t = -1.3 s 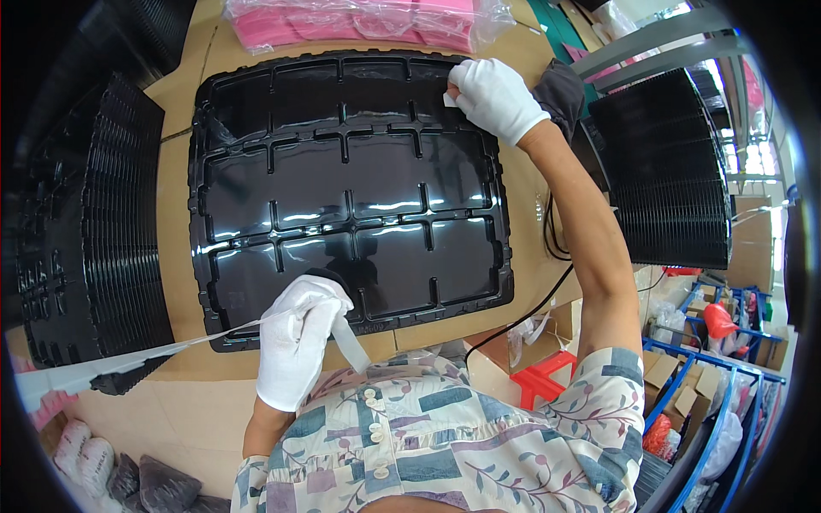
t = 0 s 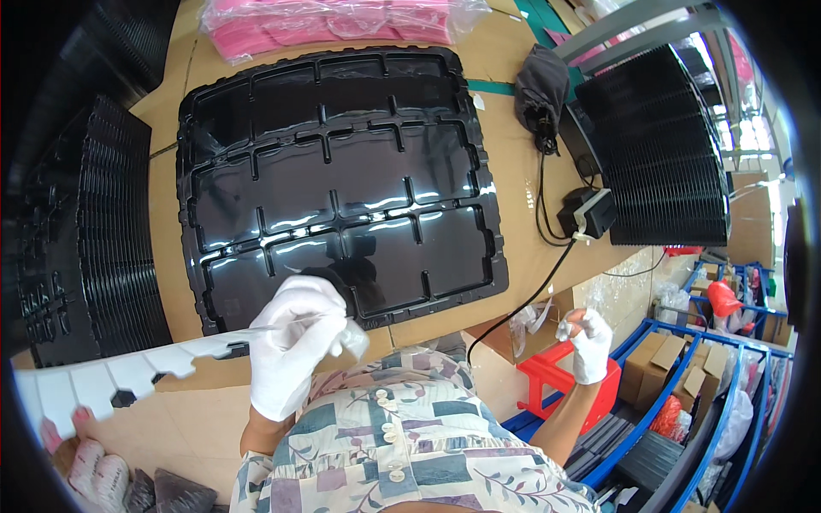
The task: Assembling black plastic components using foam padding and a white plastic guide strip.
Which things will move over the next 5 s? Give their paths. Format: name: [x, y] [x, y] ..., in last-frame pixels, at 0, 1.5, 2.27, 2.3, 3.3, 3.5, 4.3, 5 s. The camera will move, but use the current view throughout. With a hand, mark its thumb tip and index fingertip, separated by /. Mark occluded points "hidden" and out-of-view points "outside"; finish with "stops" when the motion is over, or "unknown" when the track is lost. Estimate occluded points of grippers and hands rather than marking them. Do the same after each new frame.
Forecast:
white notched adhesive strip: [135, 368] [182, 355] [211, 374] [211, 373] [220, 395] [219, 393] [236, 382] hidden
small white adhesive tab: hidden [493, 229] [454, 236] [455, 235] hidden hidden [488, 249] hidden
left hand: [339, 321]/[333, 314] [378, 327]/[382, 326] [380, 330]/[383, 328] [379, 330]/[383, 329] [383, 333]/[380, 331] [384, 332]/[382, 331] [382, 333]/[380, 335] [239, 422]/[223, 426]
right hand: [567, 324]/[568, 321] [504, 222]/[507, 217] [461, 225]/[471, 223] [460, 225]/[471, 223] [458, 242]/[470, 240] [461, 229]/[472, 231] [499, 242]/[506, 244] [573, 257]/[575, 246]

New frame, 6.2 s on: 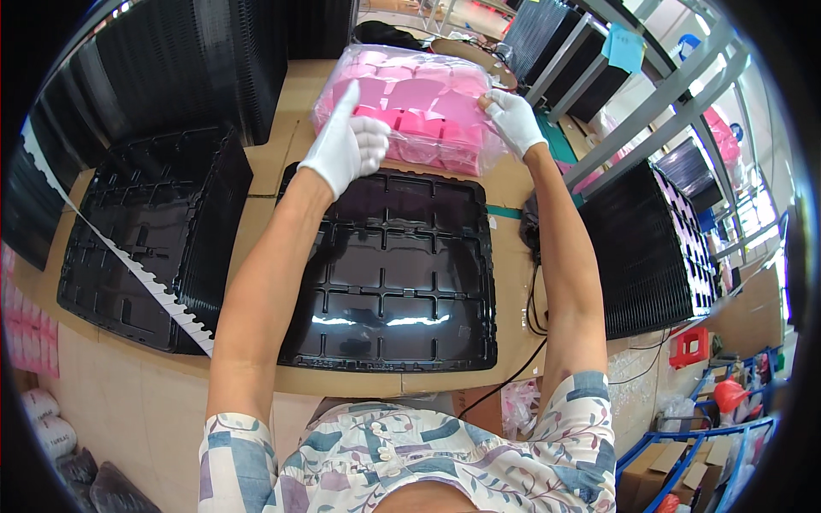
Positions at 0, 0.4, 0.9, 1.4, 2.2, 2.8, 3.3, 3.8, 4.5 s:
pink foam sheet with cross cutouts: [417, 97] [422, 100] [433, 118] [420, 141] [406, 219] [388, 259] stops
left hand: [339, 83]/[380, 121] [333, 67]/[386, 110] [374, 108]/[379, 104] [318, 165]/[326, 160] [307, 261]/[287, 221] [277, 307]/[266, 267] [284, 313]/[270, 267] [281, 309]/[269, 270] [268, 310]/[258, 278]
right hand: [478, 99]/[477, 103] [488, 132]/[485, 129] [464, 173]/[472, 174] [538, 196]/[501, 178] [505, 270]/[504, 287] [484, 326]/[490, 330] [488, 327]/[493, 328] [483, 328]/[493, 327] [482, 325]/[488, 331]

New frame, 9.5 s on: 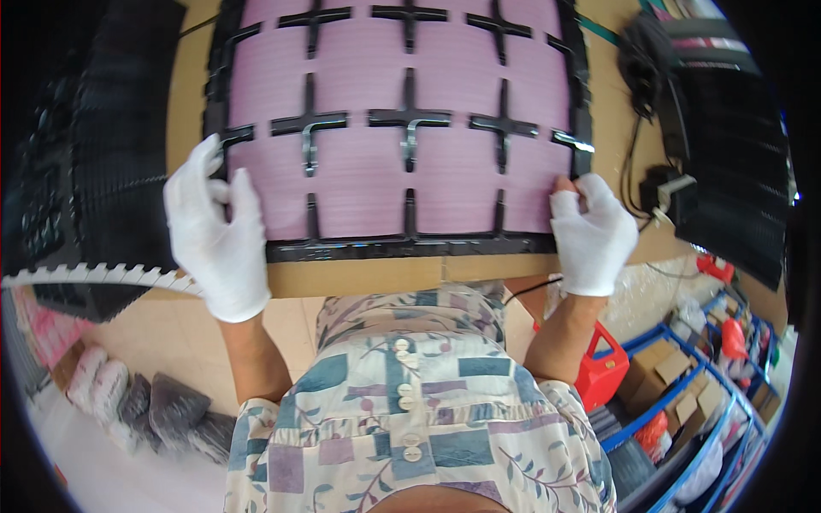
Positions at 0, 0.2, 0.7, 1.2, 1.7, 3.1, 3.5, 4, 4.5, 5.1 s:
black plastic tray: [409, 94] [409, 94] [409, 94] [409, 94] [409, 94] [406, 50] [476, 74] [618, 208] [607, 210] [568, 200]
pink foam sheet with cross cutouts: [409, 67] [413, 63] [416, 63] [414, 61] [414, 61] [388, 31] [425, 43] [569, 156] [556, 174] [525, 166]
left hand: [237, 177]/[214, 139] [227, 176]/[222, 139] [354, 278]/[320, 179] [396, 84]/[336, 6] [336, 8]/outside [211, 124]/[154, 117] [187, 199]/[189, 132] [295, 238]/[276, 152] [300, 266]/[273, 174] [294, 264]/[274, 181]
right hand: [561, 182]/[573, 199] [568, 190]/[583, 197] [503, 271]/[535, 192] [524, 57]/[543, 35] [503, 18]/outside [560, 191]/[597, 165] [620, 252]/[654, 224] unknown

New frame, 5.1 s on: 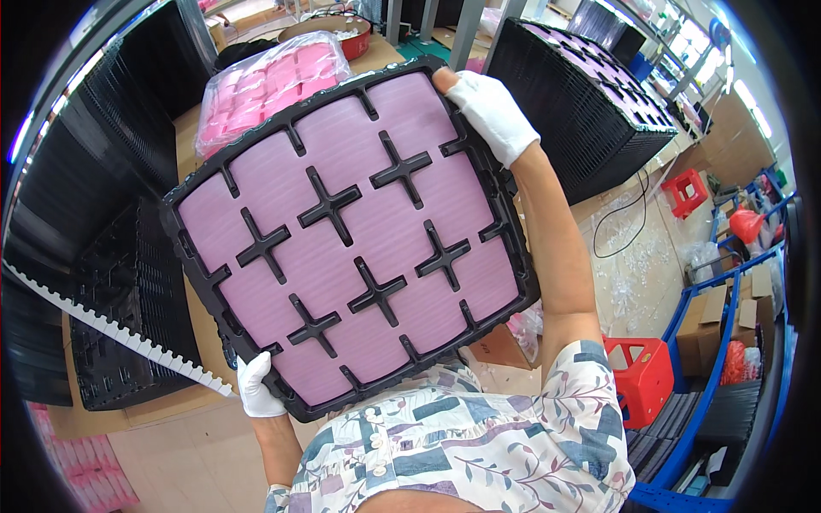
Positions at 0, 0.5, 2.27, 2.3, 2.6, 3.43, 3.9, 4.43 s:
black plastic tray: [354, 246] [354, 250] [245, 229] [225, 229] [119, 203] [269, 215] [299, 207] [518, 96]
pink foam sheet with cross cutouts: [354, 250] [354, 255] [245, 229] [225, 229] [137, 215] [266, 208] [290, 193] [520, 75]
left hand: [267, 360]/[249, 321] [266, 361]/[250, 324] [170, 422]/[121, 398] [162, 430]/[114, 407] [152, 424]/[99, 420] [195, 345]/[183, 322] [228, 310]/[225, 295] [360, 166]/[371, 161]
right hand: [427, 79]/[446, 97] [404, 104]/[441, 103] [615, 142]/[564, 13] [634, 157]/[581, 28] [487, 120]/[473, 97] [416, 201]/[421, 172] [351, 379]/[317, 289] [406, 336]/[405, 314]

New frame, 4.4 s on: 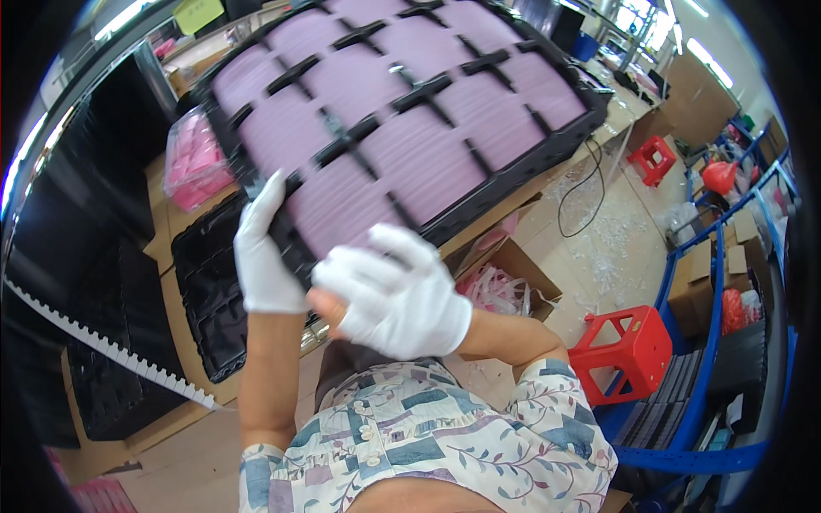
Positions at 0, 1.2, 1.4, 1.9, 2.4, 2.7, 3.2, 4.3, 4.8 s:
black plastic tray: [391, 90] [508, 44] [499, 39] [439, 35] [439, 35] hidden hidden hidden hidden
pink foam sheet with cross cutouts: [389, 71] [508, 38] [499, 33] [438, 32] [438, 32] hidden hidden hidden hidden
white notched adhesive strip: [105, 346] [105, 346] [105, 346] [105, 346] [148, 383] [149, 370] [160, 362] [136, 420] [153, 379]
small white adhesive tab: hidden hidden hidden hidden hidden [231, 363] hidden [232, 395] [224, 335]
left hand: [273, 181]/[283, 176] [260, 330]/[264, 316] [258, 338]/[261, 322] [201, 420]/[189, 413] [225, 394]/[226, 394] [238, 371]/[240, 370] [237, 351]/[242, 349] [212, 399]/[207, 392] [217, 376]/[217, 369]
right hand: [332, 320]/[317, 295] [536, 74]/[532, 67] [525, 71]/[522, 65] [226, 364]/[210, 331] [195, 365]/[201, 360] [240, 364]/[240, 358] [250, 356]/[253, 355] [245, 385]/[231, 384] [218, 328]/[222, 323]

